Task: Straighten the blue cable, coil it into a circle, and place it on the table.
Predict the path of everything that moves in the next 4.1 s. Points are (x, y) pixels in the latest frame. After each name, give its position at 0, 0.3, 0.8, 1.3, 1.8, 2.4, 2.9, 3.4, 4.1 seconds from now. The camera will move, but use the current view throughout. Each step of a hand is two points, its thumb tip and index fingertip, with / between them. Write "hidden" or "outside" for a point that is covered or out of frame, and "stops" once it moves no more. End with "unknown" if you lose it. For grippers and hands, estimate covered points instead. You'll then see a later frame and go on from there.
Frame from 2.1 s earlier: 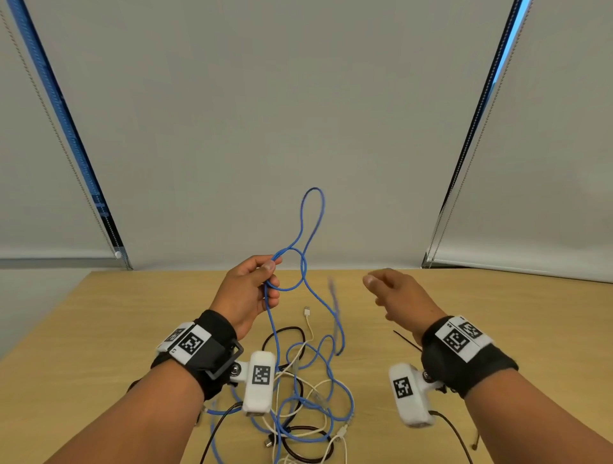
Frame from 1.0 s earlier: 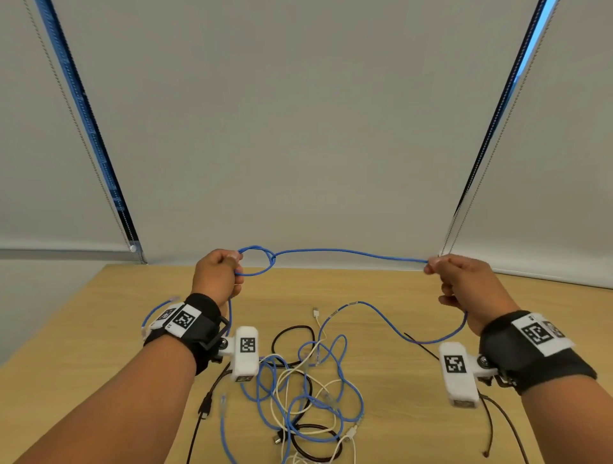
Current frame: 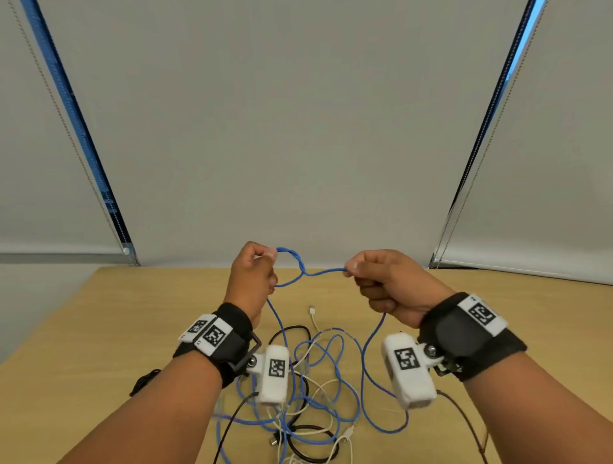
blue ethernet cable: (305, 273) (328, 277) (327, 278) (333, 286) (311, 285) (319, 292) (328, 286) (320, 286) (318, 293)
left hand: (273, 255)/(275, 261) (294, 259)/(302, 259) (304, 265)/(315, 261) (309, 277)/(322, 279) (277, 282)/(285, 287) (298, 279)/(300, 284) (305, 272)/(312, 275) (286, 274)/(291, 280) (261, 296)/(267, 301)
right hand: (345, 266)/(349, 275) (365, 278)/(360, 277) (345, 283)/(341, 283) (346, 265)/(344, 269) (380, 267)/(372, 272) (339, 278)/(342, 287) (339, 286)/(336, 296) (349, 271)/(355, 270) (415, 253)/(402, 264)

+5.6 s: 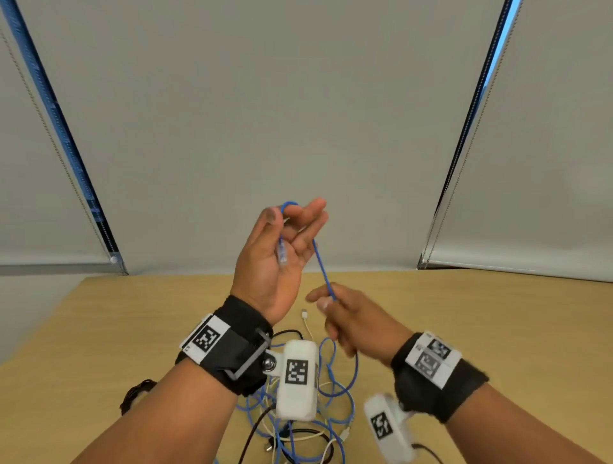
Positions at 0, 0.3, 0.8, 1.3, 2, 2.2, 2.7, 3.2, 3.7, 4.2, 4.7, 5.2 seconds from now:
blue ethernet cable: (321, 263) (314, 283) (330, 265) (327, 273) (306, 264) (280, 253) (314, 269) (293, 249) (308, 283) (327, 307) (301, 276) (280, 303)
left hand: (279, 208)/(299, 218) (299, 245)/(304, 257) (322, 272)/(327, 289) (323, 279)/(320, 290) (290, 228)/(300, 255) (254, 215)/(259, 227) (304, 267)/(312, 290) (272, 220)/(285, 246) (307, 268)/(313, 287) (314, 272)/(310, 296) (280, 251)/(289, 273) (262, 244)/(272, 257)
right hand: (321, 298)/(309, 304) (317, 296)/(316, 308) (336, 245)/(340, 257) (333, 253)/(345, 265) (318, 279)/(323, 289) (290, 328)/(295, 322) (333, 227)/(326, 247) (341, 263)/(333, 276) (315, 279)/(323, 290) (312, 273)/(322, 279) (314, 303)/(314, 309) (309, 330)/(309, 345)

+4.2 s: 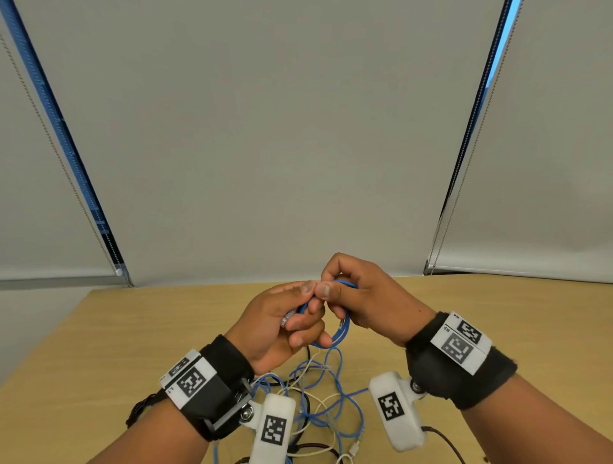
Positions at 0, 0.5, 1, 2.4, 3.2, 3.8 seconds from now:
blue ethernet cable: (333, 320) (306, 289) (286, 315) (316, 287) (314, 308) (278, 255)
left hand: (319, 285)/(315, 309) (284, 264)/(294, 287) (266, 256)/(276, 269) (308, 275)/(309, 291) (304, 310)/(300, 329) (271, 232)/(280, 234)
right hand: (317, 285)/(327, 292) (319, 315)/(319, 321) (316, 344)/(316, 358) (332, 316)/(332, 325) (383, 265)/(377, 267) (320, 335)/(312, 335)

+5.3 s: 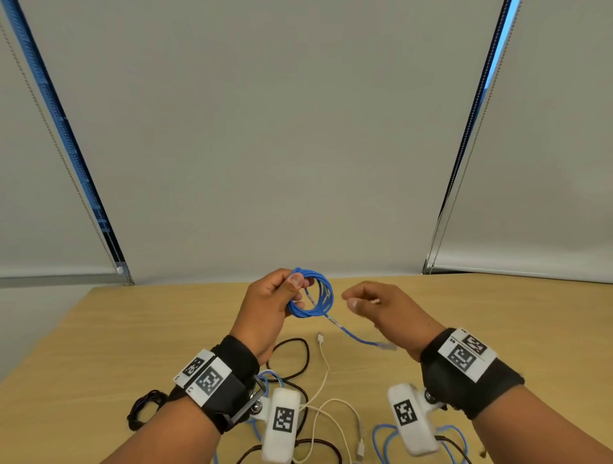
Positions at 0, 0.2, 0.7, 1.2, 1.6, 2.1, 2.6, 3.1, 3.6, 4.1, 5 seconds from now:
blue ethernet cable: (310, 294) (312, 302) (300, 309) (293, 307) (316, 312) (309, 310) (294, 316) (316, 338) (327, 348) (321, 350) (317, 340)
left hand: (297, 276)/(309, 286) (296, 284)/(312, 293) (286, 293)/(292, 309) (276, 293)/(284, 307) (301, 298)/(310, 312) (293, 292)/(303, 308) (294, 303)/(296, 322) (317, 297)/(321, 321) (329, 341)/(322, 346) (315, 336)/(322, 341) (322, 326)/(318, 331)
right hand: (350, 298)/(343, 301) (332, 296)/(321, 298) (315, 314)/(325, 326) (338, 321)/(327, 319) (349, 302)/(336, 302) (307, 331)/(318, 328) (295, 325)/(290, 324) (334, 288)/(331, 291) (340, 289)/(340, 289) (332, 309)/(334, 309) (323, 332)/(326, 324)

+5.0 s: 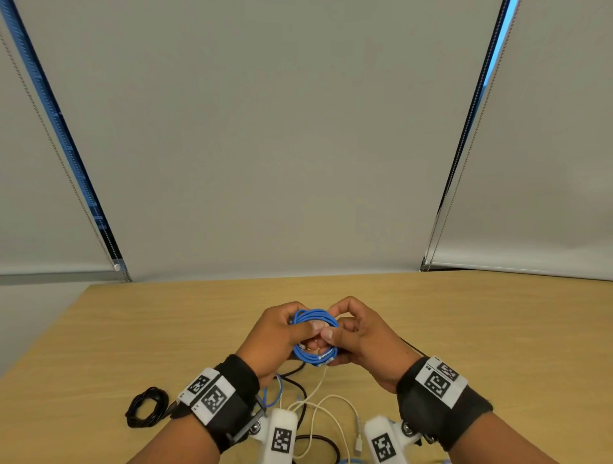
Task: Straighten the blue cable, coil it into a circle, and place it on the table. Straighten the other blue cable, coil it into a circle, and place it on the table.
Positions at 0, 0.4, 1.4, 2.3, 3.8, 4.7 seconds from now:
blue ethernet cable: (315, 337) (311, 341) (248, 384) (153, 412) (133, 424) (133, 424)
blue ethernet cable: (272, 392) (272, 392) (272, 392) (214, 437) (315, 292) (325, 329)
left hand: (321, 323)/(316, 328) (309, 307)/(321, 327) (243, 364)/(256, 370) (138, 403)/(132, 401) (264, 288)/(225, 258) (293, 297)/(301, 304)
right hand: (321, 329)/(324, 321) (310, 338)/(305, 312) (261, 344)/(264, 356) (276, 401)/(262, 401) (361, 328)/(359, 343) (337, 329)/(336, 333)

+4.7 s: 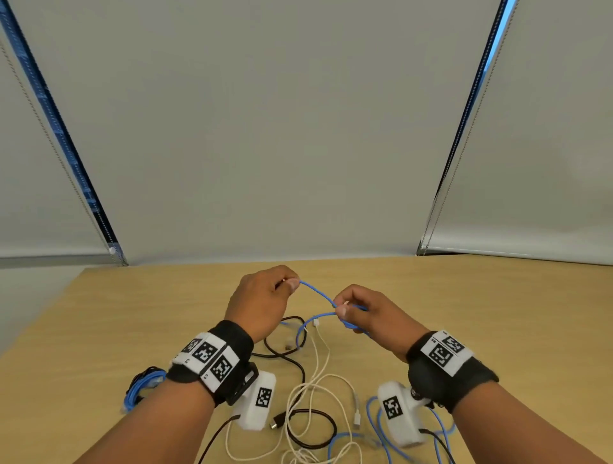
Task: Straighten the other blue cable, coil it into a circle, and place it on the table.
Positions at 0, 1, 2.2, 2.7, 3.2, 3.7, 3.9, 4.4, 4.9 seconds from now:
blue ethernet cable: (328, 301) (345, 296) (332, 285) (329, 285) (318, 274) (317, 279) (330, 289) (307, 290) (324, 297)
left hand: (292, 277)/(300, 284) (304, 298)/(298, 311) (316, 292)/(311, 270) (312, 282)/(319, 282) (249, 269)/(251, 256) (323, 331)/(325, 325) (298, 316)/(296, 331) (256, 250)/(275, 263) (300, 283)/(315, 299)
right hand: (336, 308)/(335, 312) (365, 288)/(363, 283) (344, 288)/(339, 276) (336, 280)/(331, 288) (372, 286)/(369, 299) (362, 251)/(355, 270) (379, 264)/(383, 265) (315, 329)/(313, 344) (310, 293)/(311, 303)

